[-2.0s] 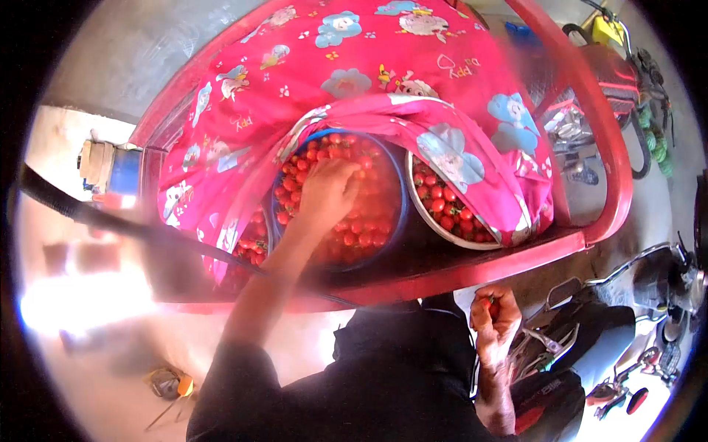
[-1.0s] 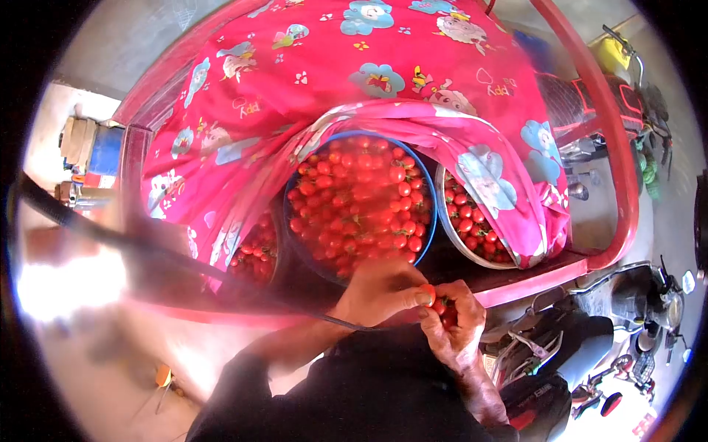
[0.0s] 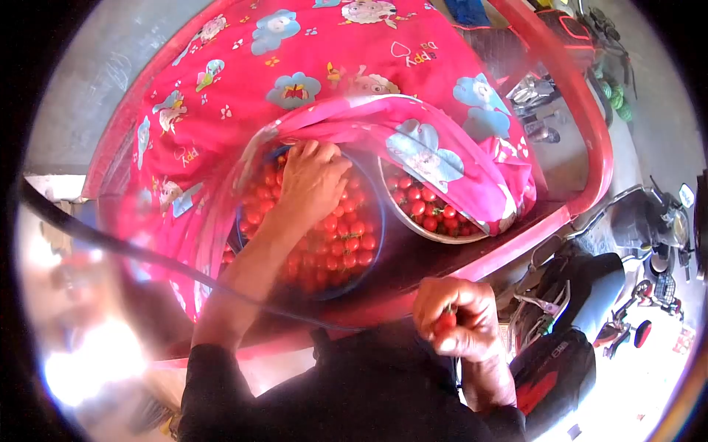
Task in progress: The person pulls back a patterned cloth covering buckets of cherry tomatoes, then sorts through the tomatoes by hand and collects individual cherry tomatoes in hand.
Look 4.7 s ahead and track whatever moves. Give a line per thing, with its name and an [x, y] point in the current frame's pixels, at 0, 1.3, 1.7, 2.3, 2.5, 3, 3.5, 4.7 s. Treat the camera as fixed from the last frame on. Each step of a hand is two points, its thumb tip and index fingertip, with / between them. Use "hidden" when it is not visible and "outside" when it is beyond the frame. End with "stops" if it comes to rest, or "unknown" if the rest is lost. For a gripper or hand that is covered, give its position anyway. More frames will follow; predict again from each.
handful of cherry tomatoes: [446, 322] [430, 290] [460, 289] [459, 261] stops
left hand: [343, 179]/[345, 167] [360, 254]/[349, 222] [300, 208]/[293, 188] [270, 202]/[255, 186] [277, 213]/[268, 196] [270, 203]/[265, 190] [316, 195]/[306, 176] [253, 184]/[251, 176]
right hand: [433, 349]/[422, 325] [419, 285]/[416, 285] [467, 275]/[450, 280] [447, 249]/[448, 250] stops

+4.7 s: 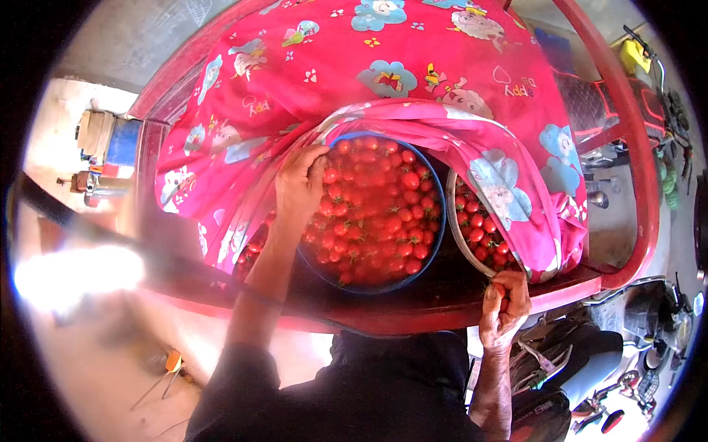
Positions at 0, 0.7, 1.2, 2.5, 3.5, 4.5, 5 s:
pink patterned cloth: [378, 77] [378, 77] [378, 77] [423, 82] [470, 89] [493, 99] [493, 99]
handful of cherry tomatoes: [501, 298] [507, 300] [503, 298] [575, 278] [583, 282] [556, 269] [557, 257]
left hand: [325, 158]/[327, 149] [315, 170]/[319, 157] [304, 222]/[295, 208] [506, 225]/[536, 204] [568, 185]/[581, 188] [552, 250]/[551, 234] [541, 201]/[545, 194]
right hand: [492, 284]/[495, 282] [498, 285]/[499, 273] [495, 286]/[496, 274] [571, 261]/[570, 256] [583, 266]/[585, 261] [547, 268]/[561, 245] [552, 254]/[560, 245]

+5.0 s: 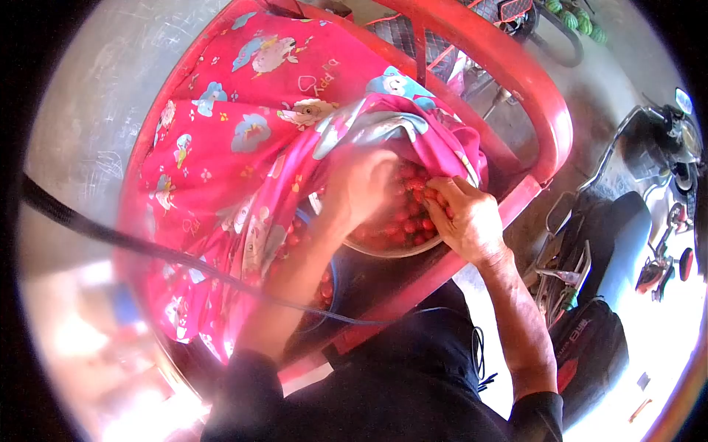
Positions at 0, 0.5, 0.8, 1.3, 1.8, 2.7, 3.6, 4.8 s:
handful of cherry tomatoes: [439, 201] [459, 164] [461, 165] [458, 166] [474, 164] [523, 183] [516, 182] [481, 246]
left hand: [387, 163]/[390, 152] [359, 146]/[376, 132] [378, 154]/[379, 136] [403, 183]/[399, 144] [363, 177]/[360, 164] [384, 181]/[391, 172] [394, 200]/[400, 192] [342, 216]/[342, 194]
right hand: [430, 202]/[434, 187] [442, 160]/[449, 152] [447, 161]/[452, 152] [442, 164]/[449, 152] [450, 159]/[457, 149] [509, 169]/[518, 167] [501, 171]/[510, 164] [460, 236]/[469, 219]

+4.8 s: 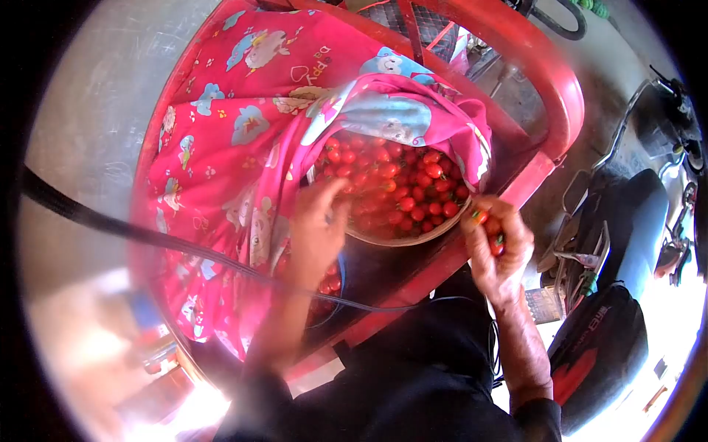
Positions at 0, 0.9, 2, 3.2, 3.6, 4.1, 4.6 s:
handful of cherry tomatoes: [491, 229] [512, 201] [508, 200] [517, 199] stops
left hand: [343, 204]/[341, 181] [399, 179]/[403, 156] [377, 181]/[388, 167] [387, 161]/[392, 140] [406, 165]/[411, 141] [419, 163]/[430, 136] [423, 191]/[425, 180]
right hand: [467, 218]/[476, 200] [490, 182]/[504, 174] [486, 184]/[502, 173] [496, 182]/[508, 173] stops

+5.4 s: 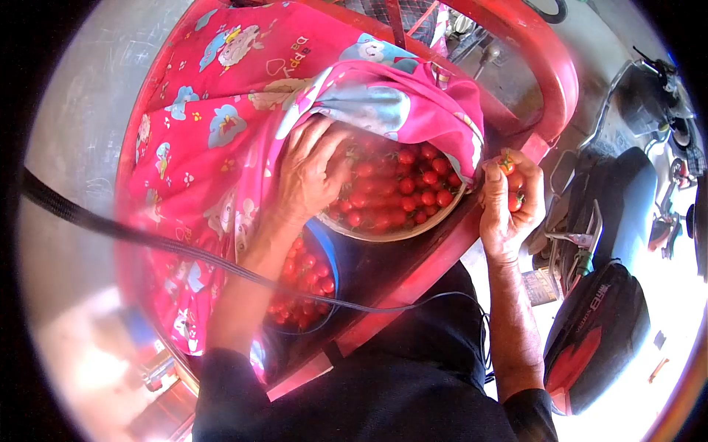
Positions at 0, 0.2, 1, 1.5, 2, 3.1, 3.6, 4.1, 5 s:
left hand: [344, 158]/[346, 133] [335, 153]/[329, 127] [380, 154]/[373, 117] [412, 187]/[422, 159] [340, 193]/[332, 159] [396, 173]/[406, 153] [403, 225]/[412, 207] [385, 244]/[396, 234] [368, 206]/[379, 200]

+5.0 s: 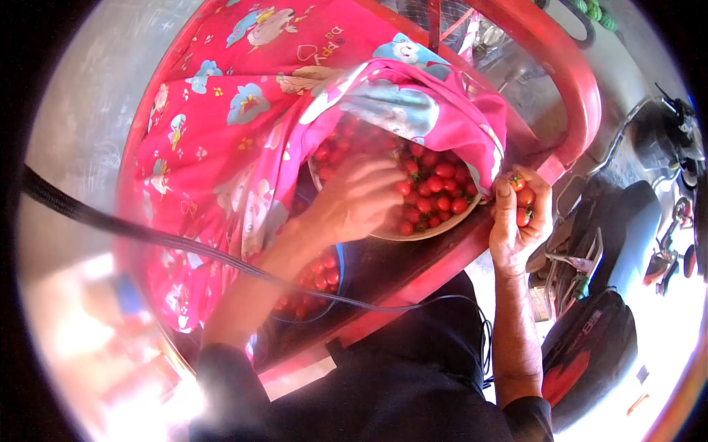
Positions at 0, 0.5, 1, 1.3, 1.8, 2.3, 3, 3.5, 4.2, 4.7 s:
pink patterned cloth: [265, 106] [265, 106] [265, 106] [265, 106] [265, 107] [285, 167] [185, 282] [192, 304] [189, 299] [190, 285]
handful of cherry tomatoes: [522, 198] [522, 199] [521, 198] [521, 197] [521, 196] [534, 181] [433, 211] [279, 331] [294, 326] [262, 345]
left hand: [384, 203]/[396, 198] [385, 171]/[384, 132] [390, 193]/[394, 166] [324, 149]/[319, 118] [292, 147]/[281, 132] [350, 312]/[349, 302] [322, 366]/[313, 350] [255, 366]/[239, 354] [233, 371]/[233, 367] [186, 343]/[192, 335]
right hand: [500, 182]/[514, 173] [499, 181]/[512, 173] [500, 180]/[513, 172] [500, 180]/[512, 171] [500, 179]/[512, 170] [512, 168]/[517, 154] [426, 221]/[418, 213] [275, 323]/[263, 314] [292, 327]/[289, 321] [255, 337]/[253, 331]

